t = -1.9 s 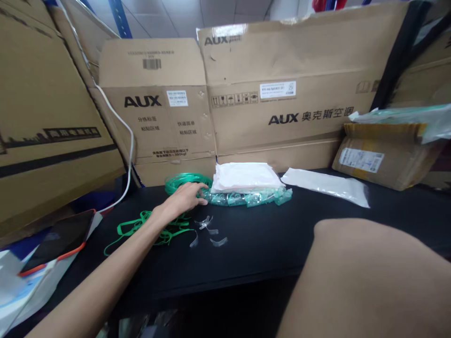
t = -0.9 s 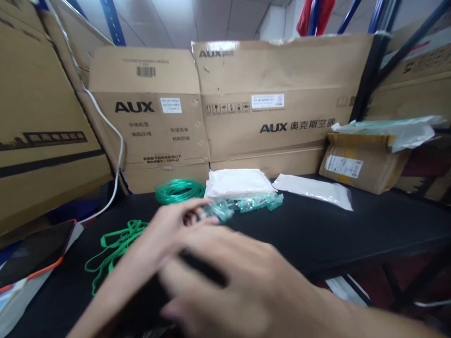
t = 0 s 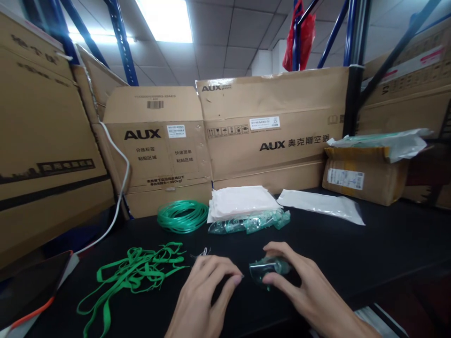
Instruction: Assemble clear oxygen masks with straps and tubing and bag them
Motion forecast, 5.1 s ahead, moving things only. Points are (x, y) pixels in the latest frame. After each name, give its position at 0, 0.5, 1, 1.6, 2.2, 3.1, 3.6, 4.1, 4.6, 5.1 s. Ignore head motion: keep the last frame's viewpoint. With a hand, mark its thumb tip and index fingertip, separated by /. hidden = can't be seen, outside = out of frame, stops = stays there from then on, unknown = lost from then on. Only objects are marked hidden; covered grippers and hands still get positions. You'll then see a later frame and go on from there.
clear green oxygen mask: (266, 270) (250, 279) (255, 281) (256, 284) (254, 277) (258, 291) (260, 286) (259, 287) (262, 288) (261, 281)
curved metal nose clip: (242, 275) (237, 270) (240, 272) (241, 278) (249, 266) (262, 293) (264, 283) (255, 279) (258, 284) (257, 277)
left hand: (236, 277)/(242, 282) (238, 268)/(244, 265) (241, 278)/(242, 260) (243, 278)/(244, 263) (244, 279)/(240, 290) (253, 305)/(262, 305) (260, 293)/(260, 303) (259, 282)/(251, 300) (257, 290)/(260, 286) (256, 283)/(260, 275)
right hand: (263, 272)/(260, 255) (250, 288)/(239, 270) (253, 288)/(242, 271) (255, 287)/(243, 269) (255, 297)/(250, 271) (267, 284)/(272, 293) (264, 272)/(267, 281) (255, 290)/(245, 267) (261, 308)/(259, 277) (256, 294)/(263, 280)

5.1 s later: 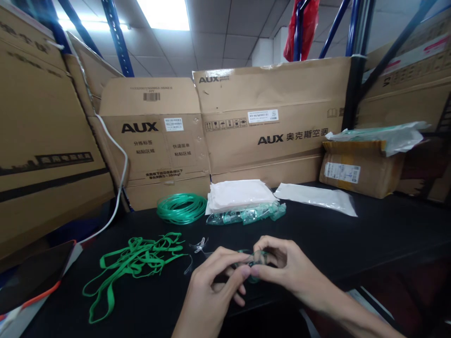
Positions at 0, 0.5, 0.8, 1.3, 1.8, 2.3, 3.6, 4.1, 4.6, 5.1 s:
clear green oxygen mask: (253, 265) (254, 262) (251, 269) (252, 274) (254, 275) (255, 276) (251, 283) (252, 288) (255, 294) (255, 302)
curved metal nose clip: (251, 262) (250, 262) (252, 267) (251, 268) (252, 273) (254, 275) (259, 290) (260, 299) hidden hidden
left hand: (248, 267)/(253, 260) (245, 266)/(252, 266) (242, 275)/(250, 280) (236, 272)/(248, 276) (238, 277)/(251, 279) (237, 280)/(250, 283) (250, 287)/(253, 272) (263, 308)/(252, 275) (265, 313)/(259, 288) (254, 301)/(260, 288)
right hand: (247, 275)/(255, 264) (250, 269)/(251, 263) (252, 272)/(254, 274) (252, 272)/(250, 264) (253, 279)/(256, 276) (255, 283)/(258, 285) (258, 290)/(263, 290) (265, 301)/(263, 301) (256, 316)/(265, 324) (260, 320)/outside

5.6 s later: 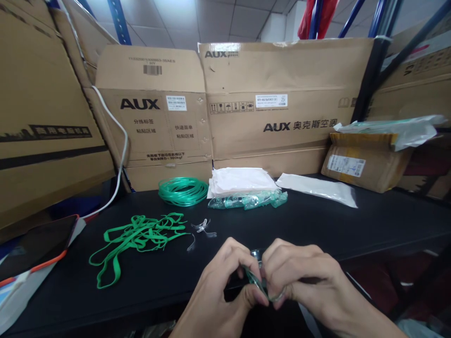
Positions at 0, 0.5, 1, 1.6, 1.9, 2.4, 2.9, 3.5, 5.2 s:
clear green oxygen mask: (258, 274) (261, 281) (264, 287) (258, 268) (256, 263) (256, 247) (252, 245) (250, 247) (249, 253)
curved metal nose clip: hidden hidden hidden hidden hidden (252, 252) (245, 245) (245, 248) (246, 253)
left hand: (269, 284)/(259, 293) (271, 282)/(261, 303) (276, 291)/(266, 316) (261, 280)/(256, 268) (258, 277)/(255, 263) (245, 255)/(248, 273) (248, 251)/(253, 265) (245, 251)/(254, 260) (129, 236)/(131, 235)
right hand: (274, 287)/(273, 318) (270, 288)/(270, 323) (266, 291)/(269, 322) (254, 287)/(252, 244) (256, 274)/(250, 254) (258, 258)/(251, 238) (255, 257)/(241, 243) (261, 256)/(244, 239) (258, 260)/(243, 239)

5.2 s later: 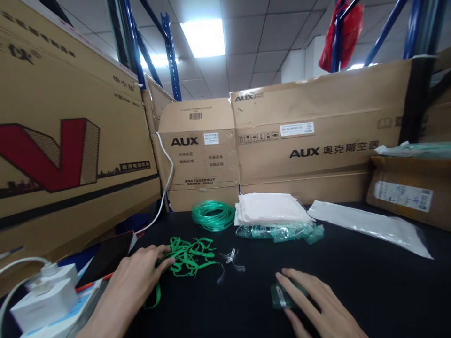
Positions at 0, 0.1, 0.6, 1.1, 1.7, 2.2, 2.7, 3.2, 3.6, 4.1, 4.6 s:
clear green oxygen mask: (283, 297) (283, 297) (283, 297) (285, 293) (322, 265) (317, 267) (316, 272) (317, 275) (315, 275) (317, 267) (312, 274)
curved metal nose clip: (280, 297) (280, 297) (280, 297) (282, 292) (318, 262) (313, 265) (312, 269) (312, 272) (311, 273) (318, 264) hidden
green elastic strap: (171, 253) (172, 254) (181, 251) (223, 212) (247, 262) (237, 265) stops
left hand: (171, 256)/(172, 255) (171, 256)/(173, 256) (177, 250)/(178, 253) (221, 205)/(221, 206) (241, 261)/(247, 262) (278, 275)/(285, 281) (301, 292)/(285, 284) (286, 287)/(296, 296) (289, 283)/(297, 294) (284, 284)/(294, 288) (286, 281)/(293, 293)
right hand: (294, 308)/(276, 278) (294, 307)/(276, 277) (291, 305)/(274, 277) (299, 298)/(281, 274) (327, 275)/(317, 252) (323, 276)/(312, 253) (323, 280)/(309, 257) (323, 282)/(310, 263) (323, 282)/(309, 264) (318, 273)/(311, 256) (311, 277)/(299, 262)

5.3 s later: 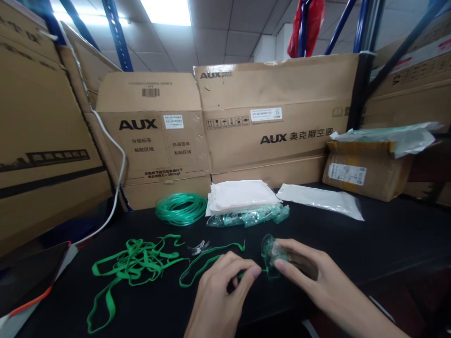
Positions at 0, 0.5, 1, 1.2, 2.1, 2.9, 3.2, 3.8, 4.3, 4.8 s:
clear green oxygen mask: (274, 255) (272, 258) (269, 260) (264, 259) (264, 263) (270, 267) (267, 268) (278, 252) (281, 248) (278, 252)
green elastic strap: (202, 262) (201, 263) (201, 264) (201, 264) (196, 269) (192, 288) (237, 308) (249, 289) (259, 272) (265, 286)
left hand: (254, 266)/(261, 277) (256, 268)/(265, 279) (257, 269)/(264, 279) (255, 269)/(263, 282) (252, 281)/(265, 271) (257, 292)/(259, 275) (232, 262)/(240, 257) (246, 240)/(252, 244) (254, 247)/(262, 245) (252, 251)/(261, 255)
right hand: (273, 261)/(264, 247) (272, 261)/(263, 247) (275, 267)/(270, 255) (273, 273)/(265, 275) (278, 264)/(280, 278) (270, 273)/(262, 244) (264, 275)/(257, 252) (277, 257)/(269, 234) (280, 247)/(274, 234) (274, 259)/(275, 244)

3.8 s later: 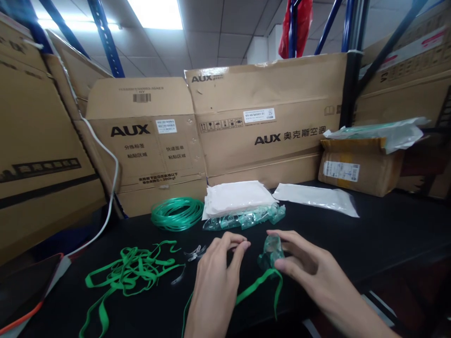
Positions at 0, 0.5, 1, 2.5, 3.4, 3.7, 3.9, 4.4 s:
clear green oxygen mask: (273, 254) (275, 250) (273, 255) (279, 261) (277, 266) (274, 262) stops
green elastic strap: (245, 294) (254, 276) (261, 290) (215, 264) (203, 281) (202, 280) (201, 285) (202, 298)
left hand: (242, 243)/(248, 247) (249, 250)/(257, 248) (247, 255)/(256, 258) (198, 265)/(201, 273) (265, 266)/(275, 259) (263, 267)/(274, 259) (263, 267)/(273, 259) (260, 268)/(268, 261)
right hand: (271, 259)/(264, 237) (274, 250)/(268, 236) (269, 262)/(270, 246) (280, 247)/(279, 256) (275, 256)/(272, 264) (274, 258)/(272, 267) (276, 254)/(273, 264) (290, 240)/(289, 246)

